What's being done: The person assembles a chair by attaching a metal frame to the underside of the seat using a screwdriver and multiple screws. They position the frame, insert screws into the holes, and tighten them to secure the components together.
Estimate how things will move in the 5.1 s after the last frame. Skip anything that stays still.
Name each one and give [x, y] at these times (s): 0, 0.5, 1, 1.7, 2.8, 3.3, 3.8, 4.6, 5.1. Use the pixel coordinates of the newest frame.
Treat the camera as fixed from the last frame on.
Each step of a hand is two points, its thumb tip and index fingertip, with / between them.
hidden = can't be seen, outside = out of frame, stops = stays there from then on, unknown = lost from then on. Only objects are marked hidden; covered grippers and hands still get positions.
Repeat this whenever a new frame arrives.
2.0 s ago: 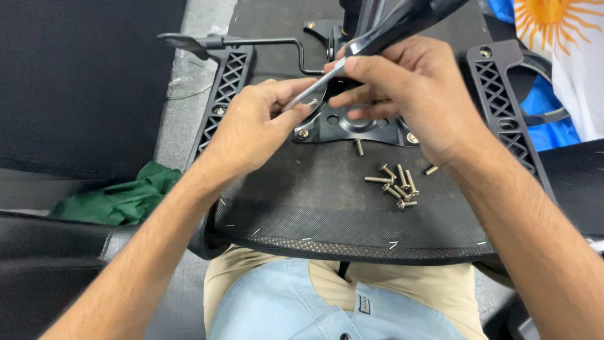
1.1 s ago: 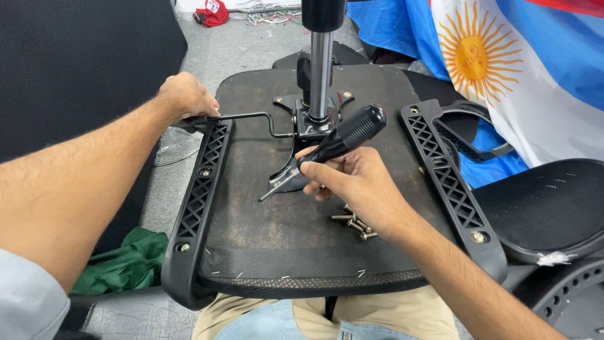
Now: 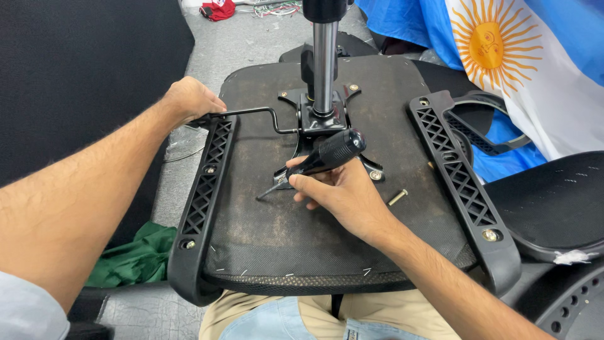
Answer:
black-handled screwdriver: [313, 163] [300, 180] [298, 183] [298, 183] [296, 186] [295, 189] [293, 191] [263, 31] [215, 40]
left hand: [221, 115]/[221, 109] [224, 113]/[213, 107] [227, 111]/[205, 105] [218, 111]/[209, 105] [221, 111]/[206, 108] [221, 113]/[210, 110] [224, 112]/[195, 107] [226, 115]/[208, 109] [220, 112]/[219, 111]
right hand: [295, 181]/[289, 169] [283, 194]/[277, 177] [280, 199]/[275, 180] [280, 200]/[275, 180] [280, 202]/[273, 181] [280, 206]/[273, 182] [277, 208]/[271, 183] [244, 34]/[258, 32] [198, 30]/[203, 35]

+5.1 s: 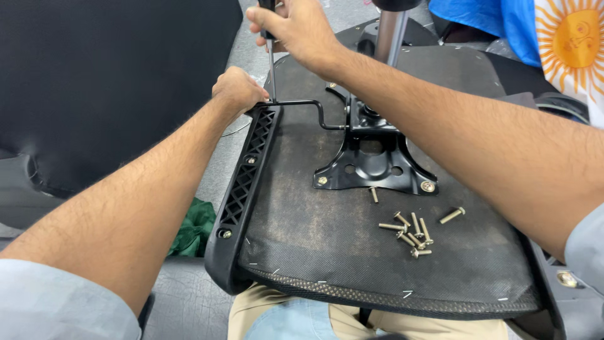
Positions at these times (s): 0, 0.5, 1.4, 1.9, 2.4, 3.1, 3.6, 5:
black-handled screwdriver: [269, 24] [267, 32] [254, 38] [259, 34] [243, 33] [245, 35] [251, 34] [242, 32]
left hand: [264, 99]/[263, 98] [268, 91]/[269, 83] [267, 69]/[266, 68] [268, 62]/[266, 62] [258, 66]/[252, 54] [262, 65]/[257, 58] [265, 64]/[261, 57] [260, 61]/[254, 51]
right hand: [252, 13]/[257, 18] [254, 27]/[260, 30] [277, 49]/[282, 39] [318, 194]/[313, 189] [311, 214]/[309, 211] stops

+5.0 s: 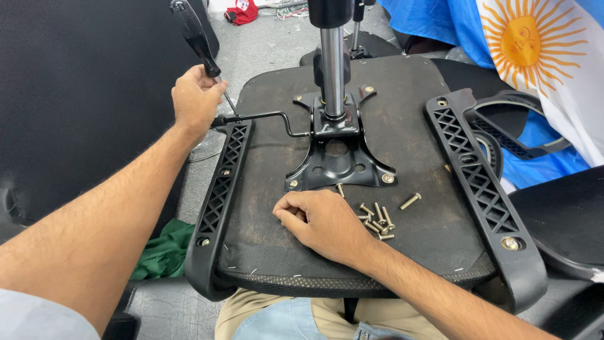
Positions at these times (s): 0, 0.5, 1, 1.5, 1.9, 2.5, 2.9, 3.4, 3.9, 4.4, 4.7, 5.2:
pile of silver screws: [377, 220] [377, 220] [377, 220] [364, 211] [354, 203] [342, 194] [337, 203] [334, 213] [334, 213] [338, 210] stops
long silver screw: [410, 201] [410, 201] [410, 201] [396, 191] [385, 184] hidden hidden hidden hidden hidden hidden hidden
left hand: [226, 83]/[220, 75] [226, 84]/[217, 70] [221, 71]/[218, 67] [218, 70]/[215, 64] [220, 67]/[216, 66] [223, 67]/[218, 65] [216, 66]/[212, 61] [212, 66]/[208, 59] [213, 67]/[208, 57] [223, 70]/[215, 60] [216, 69]/[212, 61] [216, 70]/[210, 58]
right hand: [280, 214]/[279, 215] [280, 214]/[280, 214] [292, 212]/[290, 203] [349, 239]/[342, 193] [319, 220]/[310, 197] [329, 204]/[330, 170] [330, 215]/[324, 192] [326, 222]/[318, 208] [323, 225]/[314, 207] [324, 221]/[328, 209] [323, 214]/[330, 207] [322, 214]/[329, 208]

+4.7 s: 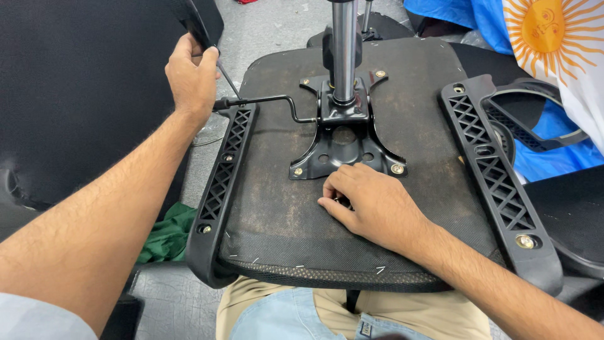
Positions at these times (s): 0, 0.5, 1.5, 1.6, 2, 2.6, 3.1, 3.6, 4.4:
left hand: [215, 47]/[211, 38] [215, 48]/[209, 35] [219, 48]/[211, 40] [218, 48]/[210, 37] [221, 49]/[206, 41] [225, 49]/[220, 48] [219, 50]/[212, 42] [221, 48]/[212, 46] [217, 50]/[209, 39]

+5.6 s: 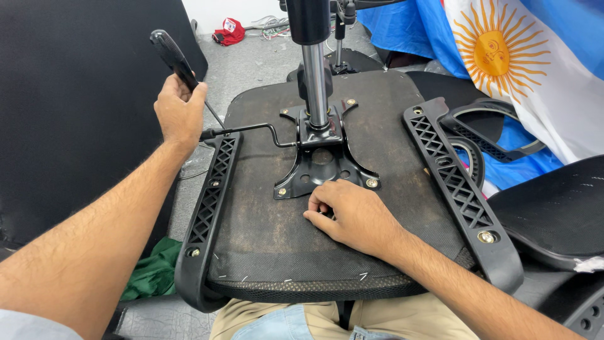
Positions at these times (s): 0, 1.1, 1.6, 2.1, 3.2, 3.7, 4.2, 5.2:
right hand: [309, 218]/[319, 213] [309, 218]/[319, 213] [310, 218]/[318, 213] [310, 217]/[318, 213] [310, 217]/[319, 213] [310, 217]/[319, 213] [302, 239]/[301, 201] [299, 237]/[288, 220]

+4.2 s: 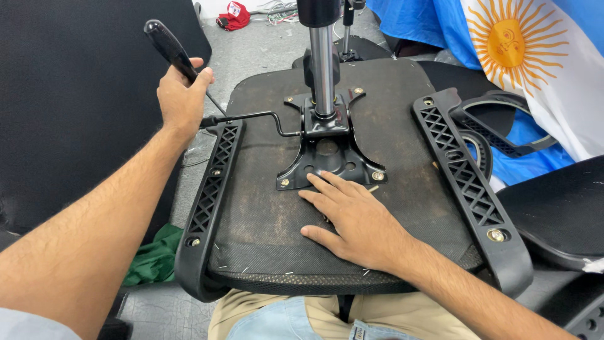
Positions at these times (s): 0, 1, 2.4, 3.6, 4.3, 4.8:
black-handled screwdriver: [188, 70] [195, 66] [202, 63] [201, 67] [196, 68] [196, 67]
left hand: [209, 72]/[201, 63] [217, 75]/[203, 60] [211, 71]/[206, 64] [215, 72]/[210, 71] [212, 75]/[204, 68] [208, 75]/[203, 69]
right hand: [306, 233]/[305, 194] [303, 230]/[291, 212] [303, 230]/[294, 213] stops

